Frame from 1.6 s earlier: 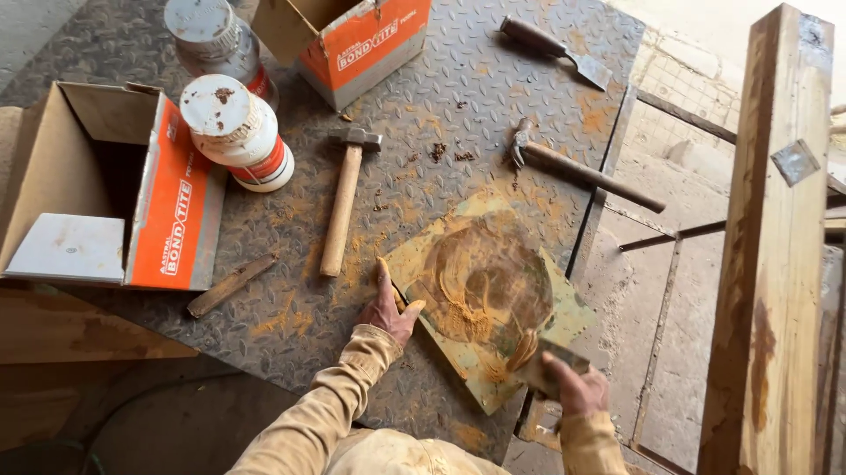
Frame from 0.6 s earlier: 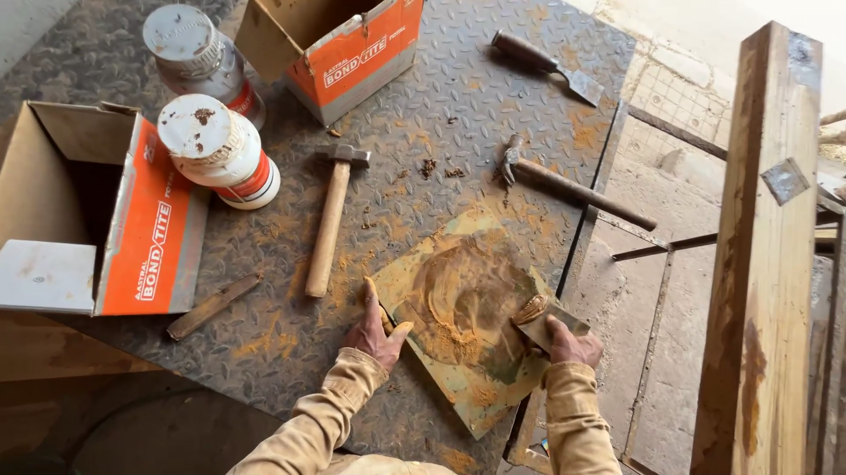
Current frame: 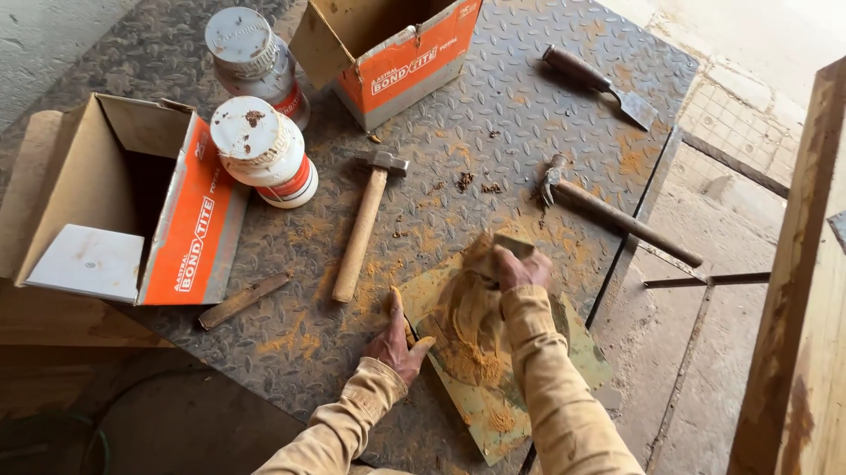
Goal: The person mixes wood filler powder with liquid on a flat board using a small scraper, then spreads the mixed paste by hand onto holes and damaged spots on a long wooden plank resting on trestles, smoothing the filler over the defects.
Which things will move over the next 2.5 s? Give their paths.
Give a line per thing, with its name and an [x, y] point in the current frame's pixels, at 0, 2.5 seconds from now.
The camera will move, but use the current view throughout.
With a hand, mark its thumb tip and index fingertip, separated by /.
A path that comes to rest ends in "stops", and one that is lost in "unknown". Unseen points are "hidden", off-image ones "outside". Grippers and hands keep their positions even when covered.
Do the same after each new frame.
left hand: [429, 342]/[392, 290] outside

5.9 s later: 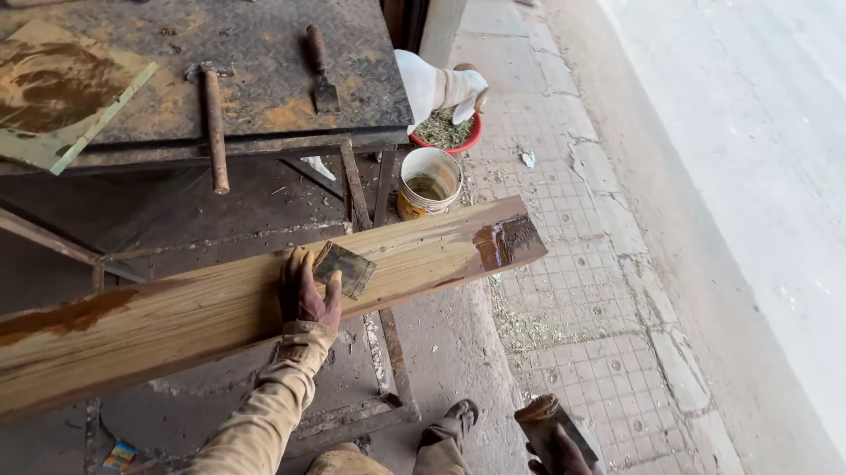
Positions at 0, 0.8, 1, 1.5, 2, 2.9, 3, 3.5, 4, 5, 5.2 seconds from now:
dark rectangular metal scraper with filler on its edge: [555, 433] [554, 260] [536, 242] [513, 245] [514, 250] [513, 246] [514, 246] [518, 251] [524, 248] [520, 260] [537, 254]
left hand: [339, 274]/[308, 249] [323, 260]/[287, 258] [324, 260]/[291, 257] [325, 260]/[297, 258] [326, 261]/[296, 259] [326, 262]/[297, 261] stops
right hand: [563, 420]/[551, 413] [563, 261]/[558, 252] [540, 245]/[529, 237] [520, 262]/[506, 248] [525, 266]/[510, 259] [523, 257]/[507, 248] [524, 257]/[508, 251] [530, 262]/[515, 262] [537, 249]/[525, 245] [532, 279]/[516, 267] [543, 252]/[530, 250]

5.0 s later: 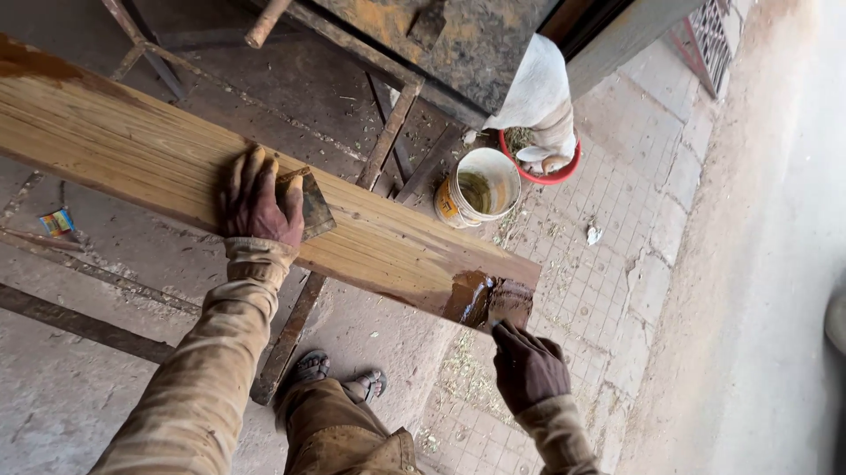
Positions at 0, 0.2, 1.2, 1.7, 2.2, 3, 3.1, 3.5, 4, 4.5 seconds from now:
dark rectangular metal scraper with filler on its edge: [508, 317] [531, 324] [522, 324] [556, 292] [576, 290] [557, 292] [556, 293] [543, 288] [544, 297] [534, 280]
right hand: [504, 346]/[498, 320] [539, 327]/[529, 314] [528, 320]/[522, 309] [548, 290]/[544, 279] [576, 292]/[578, 283] [558, 298]/[562, 287] [554, 299]/[559, 288] [541, 295]/[547, 280] [553, 295]/[543, 292] [551, 278]/[534, 265]

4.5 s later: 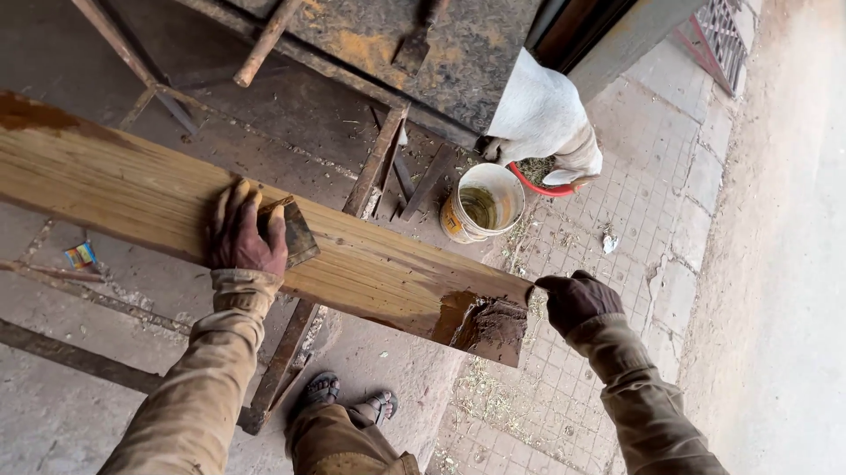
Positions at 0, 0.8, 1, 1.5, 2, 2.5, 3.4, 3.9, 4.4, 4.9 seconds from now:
dark rectangular metal scraper with filler on its edge: [538, 296] [536, 301] [534, 301] [542, 307] [532, 308] [482, 299] [505, 307] [467, 313] [491, 339] [529, 352]
right hand: [555, 293]/[537, 281] [546, 303]/[530, 294] [545, 303]/[529, 293] [552, 306]/[543, 295] [535, 310]/[537, 319] [483, 302]/[489, 311] [503, 298]/[510, 300] [474, 314]/[468, 296] [492, 344]/[488, 331] [545, 359]/[536, 346]

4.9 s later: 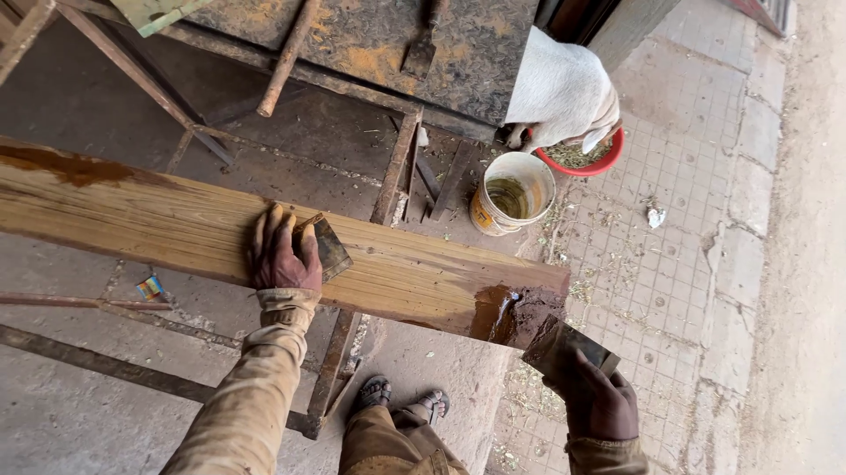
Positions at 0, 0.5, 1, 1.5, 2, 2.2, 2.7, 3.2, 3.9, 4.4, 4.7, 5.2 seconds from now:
dark rectangular metal scraper with filler on its edge: [568, 354] [556, 373] [461, 346] [403, 289] [312, 279] [324, 318] [375, 345] [602, 349] [588, 281] [605, 309] [557, 342] [467, 342]
gray stained rectangular metal scraper: [321, 248] [321, 248] [321, 248] [321, 248] [321, 248] [321, 248] [321, 248] [321, 248] [321, 248] [321, 248] [391, 272] [370, 281]
left hand: [310, 230]/[293, 215] [305, 232]/[279, 210] [299, 254]/[254, 215] [319, 303]/[317, 263] [299, 309]/[300, 291] [294, 354]/[299, 340] [267, 373]/[270, 355] [286, 344]/[287, 327] [304, 343]/[295, 334] [340, 336]/[324, 317] [410, 311]/[381, 281] [337, 324]/[349, 307]
right hand: [586, 360]/[575, 347] [570, 366]/[554, 362] [480, 354]/[483, 345] [412, 295]/[417, 286] [359, 324]/[361, 312] [348, 320]/[353, 336] [386, 349]/[395, 330] [608, 345]/[612, 344] [583, 275]/[575, 268] [614, 309]/[597, 293] [570, 345]/[562, 334] [475, 335]/[478, 336]

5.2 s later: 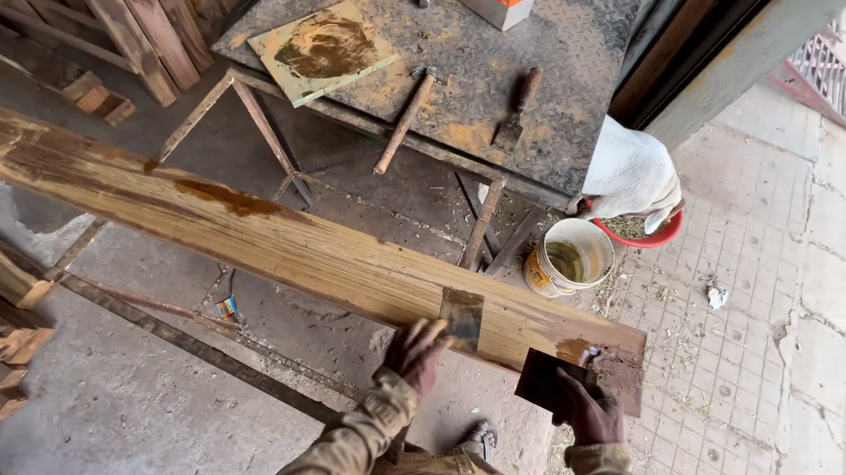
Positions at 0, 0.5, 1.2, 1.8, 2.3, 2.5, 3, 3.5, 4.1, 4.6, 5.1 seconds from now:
dark rectangular metal scraper with filler on its edge: [553, 383] [495, 327] [481, 311] [476, 286] [526, 357] [520, 357] [491, 344] [464, 349] [455, 340] [439, 326] [454, 292]
gray stained rectangular metal scraper: [460, 318] [452, 313] [449, 314] [450, 319] [461, 318] [449, 294] [426, 327] [421, 327] [421, 331] [415, 332] [415, 336]
left hand: [437, 350]/[448, 337] [442, 358]/[443, 334] [432, 359]/[442, 330] [435, 359]/[439, 333] [454, 352]/[461, 323] [439, 309]/[442, 311] [415, 330]/[407, 323] [409, 325]/[405, 334] [410, 334]/[409, 344] [411, 336]/[405, 343] [401, 336]/[406, 347]
right hand: [562, 376]/[562, 379] [499, 314]/[501, 328] [482, 300]/[493, 308] [481, 281]/[484, 282] [538, 365]/[531, 361] [531, 364]/[521, 355] [500, 348]/[490, 355] [476, 356]/[466, 357] [460, 341]/[459, 348] [446, 323]/[448, 335] [461, 298]/[459, 296]

